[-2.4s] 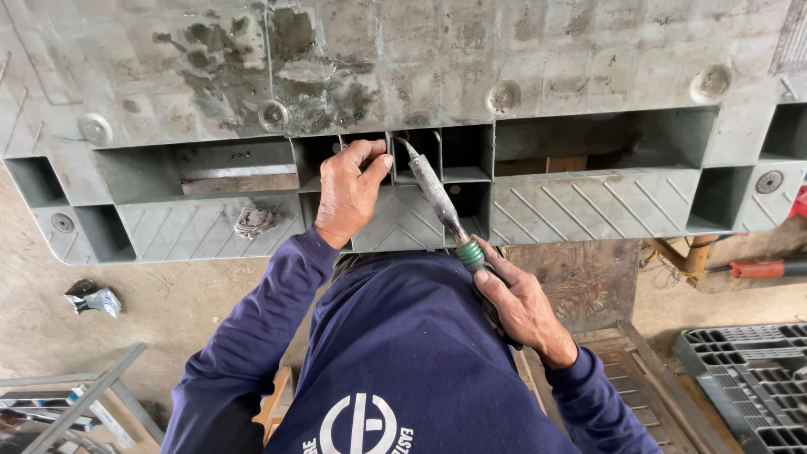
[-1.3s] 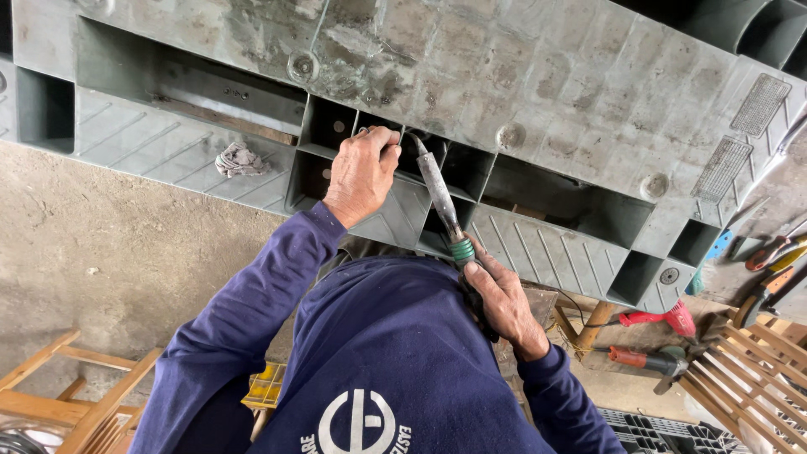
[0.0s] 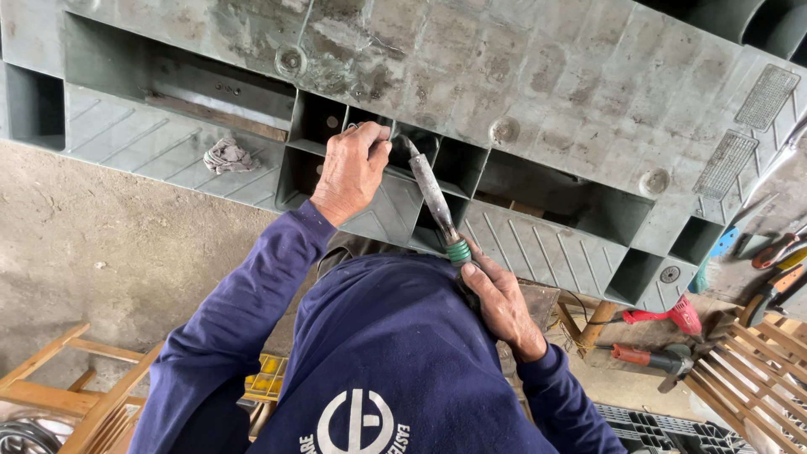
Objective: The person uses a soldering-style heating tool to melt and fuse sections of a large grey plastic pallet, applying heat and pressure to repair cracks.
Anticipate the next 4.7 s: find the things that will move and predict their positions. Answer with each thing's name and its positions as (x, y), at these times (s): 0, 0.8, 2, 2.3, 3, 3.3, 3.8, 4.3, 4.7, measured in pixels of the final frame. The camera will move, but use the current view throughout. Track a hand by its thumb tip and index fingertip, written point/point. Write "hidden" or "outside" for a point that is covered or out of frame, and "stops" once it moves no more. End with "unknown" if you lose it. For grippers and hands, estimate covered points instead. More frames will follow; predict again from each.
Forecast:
right hand: (468, 268)/(463, 238) (472, 260)/(470, 232) (478, 277)/(478, 242) (473, 277)/(474, 243) stops

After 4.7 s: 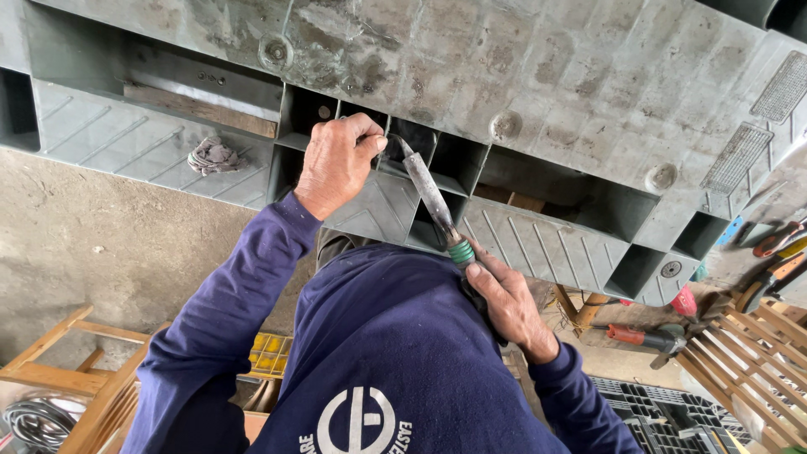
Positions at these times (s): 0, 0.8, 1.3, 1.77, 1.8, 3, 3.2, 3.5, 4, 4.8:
left hand: (384, 138)/(377, 139) (383, 139)/(377, 138) (380, 140)/(376, 141) (381, 141)/(376, 142) (381, 140)/(375, 142) (379, 170)/(373, 159) (379, 165)/(373, 163) (375, 165)/(369, 164) (376, 147)/(365, 152) (381, 139)/(377, 135)
right hand: (474, 269)/(468, 240) (471, 272)/(466, 242) (470, 271)/(464, 240) (470, 269)/(465, 240) (470, 269)/(465, 240) (477, 276)/(468, 243) (479, 275)/(472, 249) (479, 275)/(472, 247) (479, 280)/(467, 248) (464, 288)/(457, 254)

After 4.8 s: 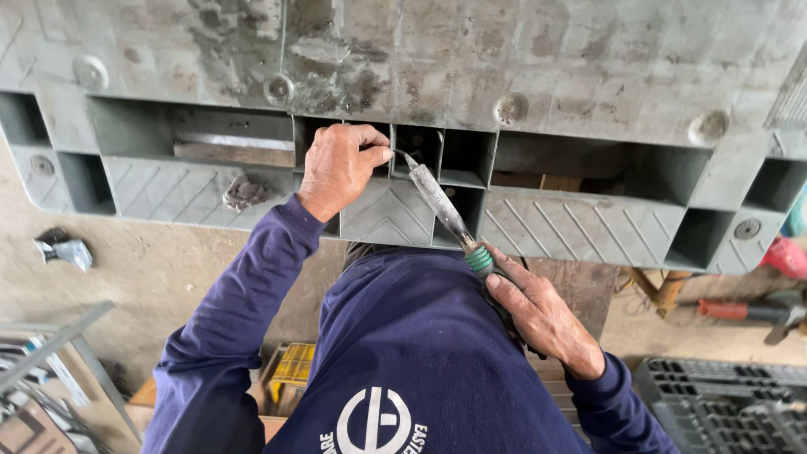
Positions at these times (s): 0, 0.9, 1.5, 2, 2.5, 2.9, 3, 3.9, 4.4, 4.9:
soldering iron with green collar: (469, 245) (461, 272) (451, 271) (453, 270) (452, 267) (454, 267) (454, 267) (452, 279) stops
right hand: (495, 281)/(488, 248) (479, 310)/(470, 275) (469, 306)/(461, 274) (472, 305)/(461, 274) (472, 300)/(459, 272) (473, 297)/(460, 267) (474, 297)/(460, 267) (472, 313)/(460, 283) (469, 304)/(460, 275) (473, 304)/(459, 276)

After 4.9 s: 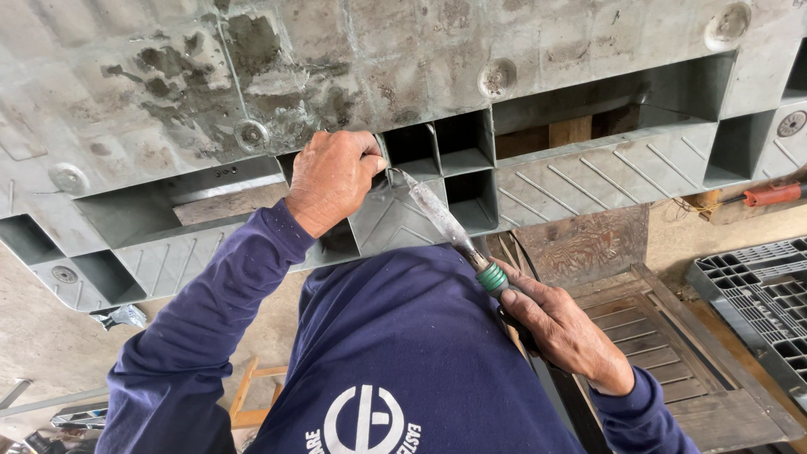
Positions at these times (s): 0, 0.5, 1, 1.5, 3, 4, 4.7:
soldering iron with green collar: (480, 265) (483, 263) (488, 261) (487, 266) (479, 271) (489, 267) (504, 242)
left hand: (383, 161)/(377, 164) (383, 161)/(377, 166) (383, 159)/(377, 161) (381, 160)/(374, 164) (377, 158)/(372, 162) (377, 159)/(369, 164) (335, 146)/(340, 138)
right hand: (508, 292)/(489, 263) (510, 288)/(490, 256) (516, 291)/(499, 262) (516, 296)/(501, 272) (507, 301)/(488, 275) (500, 321)/(505, 281) (524, 273)/(529, 257)

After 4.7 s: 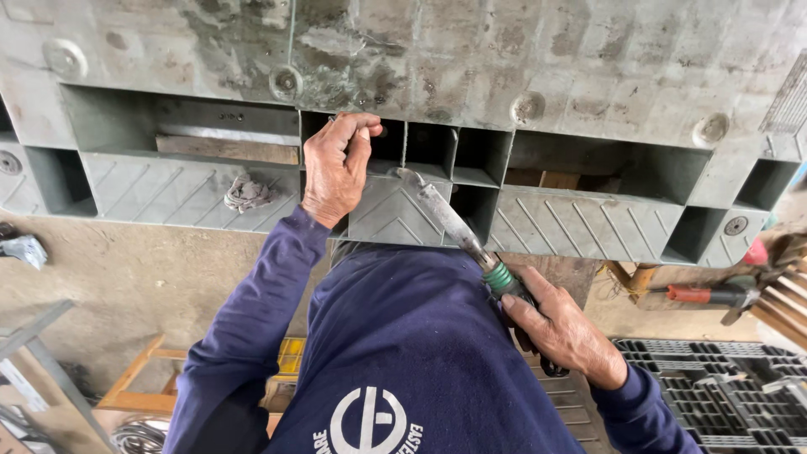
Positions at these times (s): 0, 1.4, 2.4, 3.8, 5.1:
soldering iron with green collar: (489, 265) (515, 202) (512, 236) (508, 225) (502, 235)
left hand: (365, 127)/(372, 121) (402, 157)/(406, 151) (403, 153)/(414, 143) (403, 156)/(413, 135) (399, 153)/(410, 134)
right hand: (504, 298)/(505, 285) (538, 236)/(534, 189) (549, 249)/(515, 258) (545, 226)/(545, 284) (535, 238)/(529, 291)

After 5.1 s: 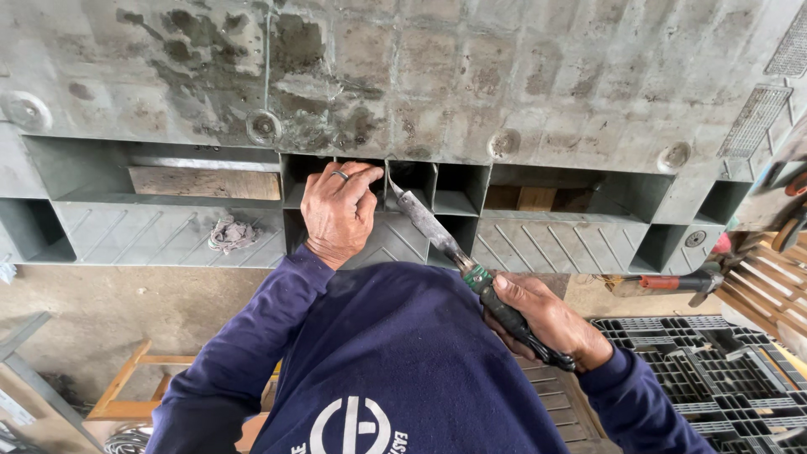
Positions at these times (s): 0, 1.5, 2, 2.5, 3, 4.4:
right hand: (500, 272)/(495, 321) (495, 277)/(466, 283) (496, 276)/(466, 295) (512, 267)/(486, 306) (503, 285)/(476, 291) (500, 273)/(487, 316)

